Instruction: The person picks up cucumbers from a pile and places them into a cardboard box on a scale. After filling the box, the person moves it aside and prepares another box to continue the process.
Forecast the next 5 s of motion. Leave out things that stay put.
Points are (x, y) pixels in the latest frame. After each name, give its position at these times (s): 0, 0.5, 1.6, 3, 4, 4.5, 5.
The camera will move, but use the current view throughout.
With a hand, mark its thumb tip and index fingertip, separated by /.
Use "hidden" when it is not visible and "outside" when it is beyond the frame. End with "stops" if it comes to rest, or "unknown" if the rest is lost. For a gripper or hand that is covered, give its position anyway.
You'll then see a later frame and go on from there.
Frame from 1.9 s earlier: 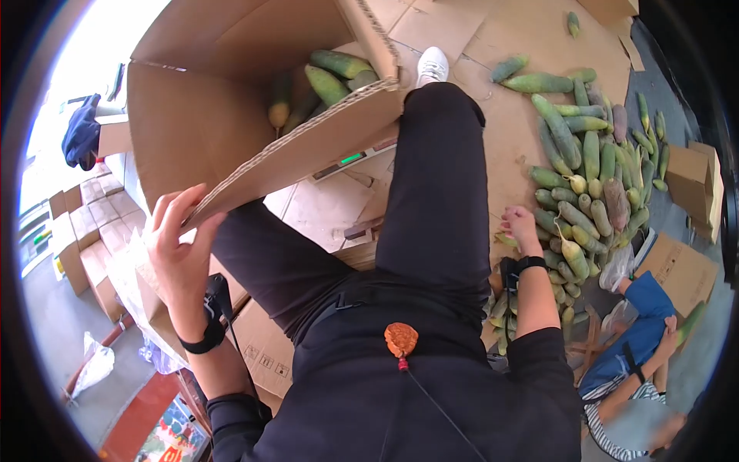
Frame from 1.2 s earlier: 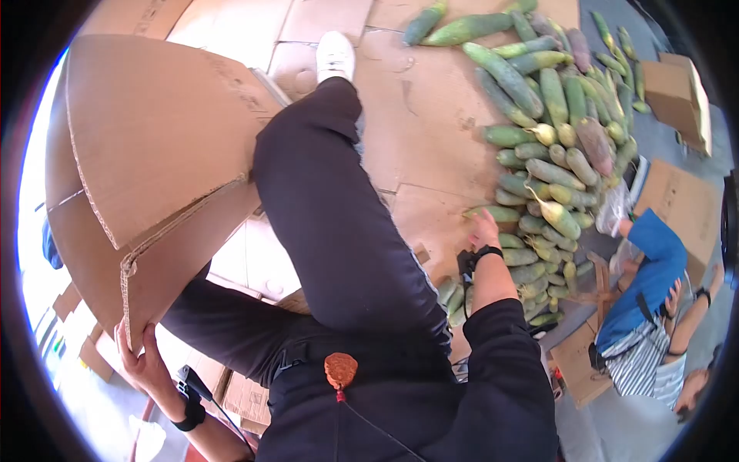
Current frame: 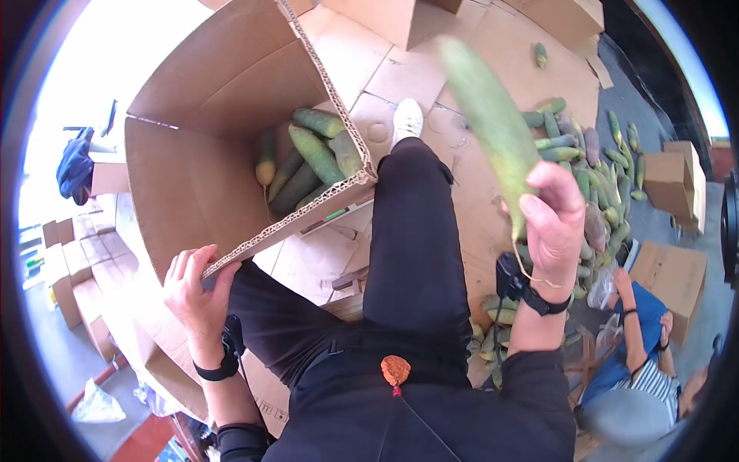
light green cucumber with thin root: (491, 121) (232, 159) hidden hidden (294, 189) stops
short gray-green cucumber: (481, 111) (481, 111) (481, 111) (481, 111) (258, 122) (322, 137) (322, 137)
right hand: (519, 204)/(527, 176) (246, 224)/(245, 218) (444, 134)/(438, 130) (479, 119)/(477, 117) (244, 133)/(239, 134) (470, 97)/(459, 88) (481, 227)/(479, 222)

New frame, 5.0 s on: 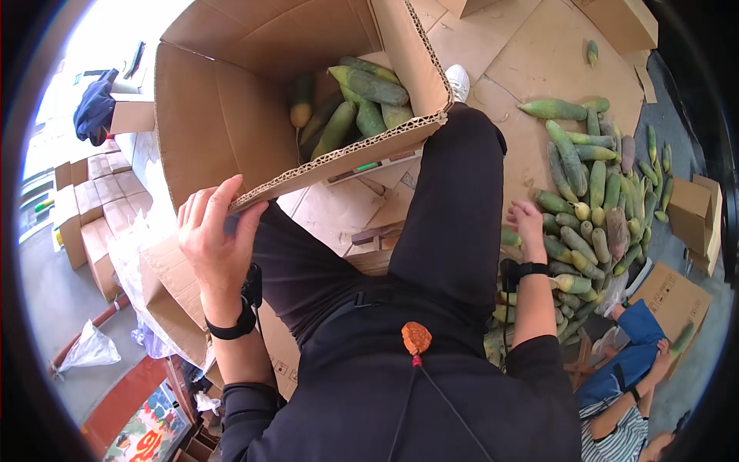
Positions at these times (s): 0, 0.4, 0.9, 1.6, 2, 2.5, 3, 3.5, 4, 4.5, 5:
green cucumber with yellow tip: (509, 237) (509, 237) (512, 230) (523, 141) (425, 46) (246, 111) hidden hidden hidden hidden hidden
empty cardboard box marked 2: hidden hidden (635, 216) (635, 216) (635, 216) (635, 216) (576, 101) (600, 93) hidden hidden hidden
left hand: (259, 203)/(237, 180) (262, 204)/(240, 170) (253, 208)/(240, 176) (270, 206)/(237, 177) (262, 205)/(230, 180) (262, 203)/(231, 183) (262, 199)/(231, 184) (257, 206)/(229, 206) (249, 208)/(227, 208) (242, 207)/(227, 198) (230, 203)/(222, 192)
right hand: (515, 206)/(513, 200) (490, 237)/(488, 240) (492, 220)/(487, 226) (527, 186)/(515, 167) (467, 137)/(437, 87) (594, 88)/(597, 70) (612, 178)/(617, 180) (647, 122)/(645, 119) unknown

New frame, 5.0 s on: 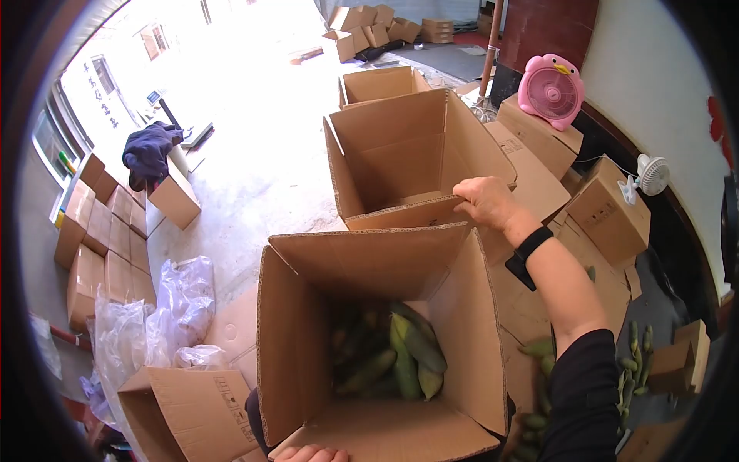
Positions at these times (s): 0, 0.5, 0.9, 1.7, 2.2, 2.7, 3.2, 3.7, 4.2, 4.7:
empty cardboard box marked 2: (416, 162) (414, 170) (414, 174) (398, 171) (389, 169) stops
empty cardboard box with upright flaps: (191, 416) (191, 416) (191, 416) (191, 416) (191, 416) (183, 426) outside outside outside outside

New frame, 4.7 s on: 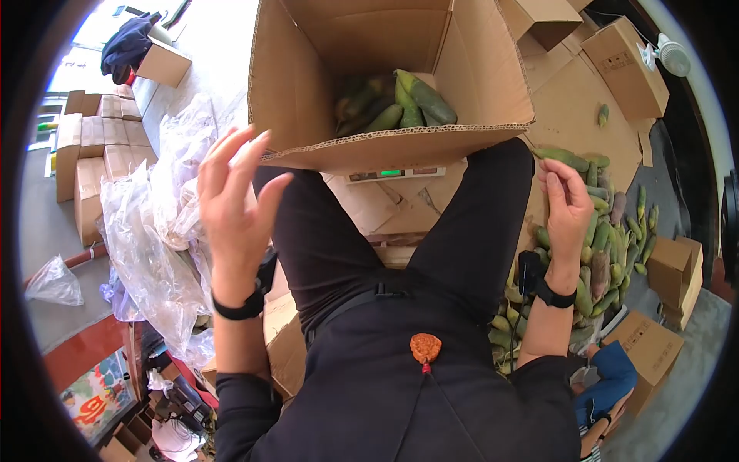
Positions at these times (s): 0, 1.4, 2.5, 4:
empty cardboard box with spread flaps: hidden (115, 420) (115, 420) outside
left hand: (282, 177)/(263, 140) (317, 134)/(310, 124) (146, 327)/(121, 331) outside
right hand: (552, 173)/(548, 161) (583, 101)/(571, 94) (490, 37)/(492, 46) (486, 34)/(492, 44)

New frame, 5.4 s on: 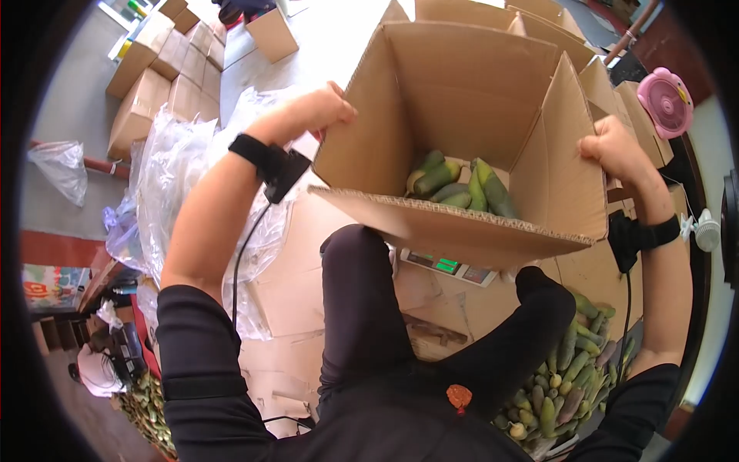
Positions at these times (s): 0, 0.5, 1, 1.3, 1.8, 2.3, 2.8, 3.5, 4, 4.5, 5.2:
large open cardboard box of cucumbers: (462, 150) (301, 162) (238, 310) (251, 366) (258, 382) (262, 364) (262, 364) (262, 364) (262, 364) (262, 364) hidden
left hand: (354, 114)/(343, 121) (198, 191)/(194, 196) (176, 336)/(173, 335) (201, 392)/(198, 391) (197, 390)/(190, 388) (270, 324)/(267, 307) (322, 344)/(314, 337) (319, 356)/(312, 347) (319, 265)/(317, 254) (466, 146)/(468, 123) (291, 308)/(252, 265)
right hand: (581, 144)/(584, 156) (405, 143)/(419, 145) (288, 325)/(299, 328) (275, 383)/(283, 380) (281, 359)/(291, 357) (416, 306)/(414, 311) (491, 333)/(486, 338) (478, 318)/(474, 323) (536, 347)/(531, 347) (546, 332)/(541, 335) (537, 327)/(529, 330)

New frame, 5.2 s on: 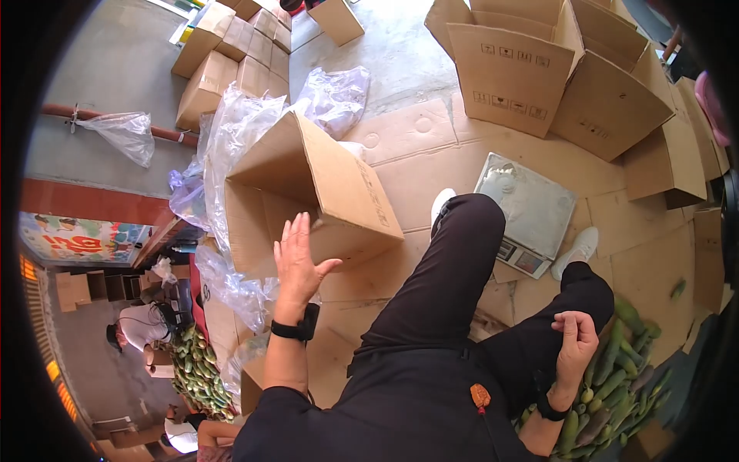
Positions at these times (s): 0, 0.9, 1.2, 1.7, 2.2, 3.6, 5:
empty brown cardboard box: (306, 196) (298, 127) outside (640, 199) (586, 178) (561, 167) (561, 167)
long dark green cucumber: hidden hidden hidden hidden hidden (566, 440) (562, 419)
left hand: (333, 259)/(301, 213) (168, 208)/(166, 187) unknown
right hand: (573, 314)/(564, 317) (509, 282)/(516, 257) (584, 247)/(646, 161) (621, 326)/(653, 299) (581, 290)/(597, 274) (586, 362)/(590, 357) (543, 424)/(542, 428)

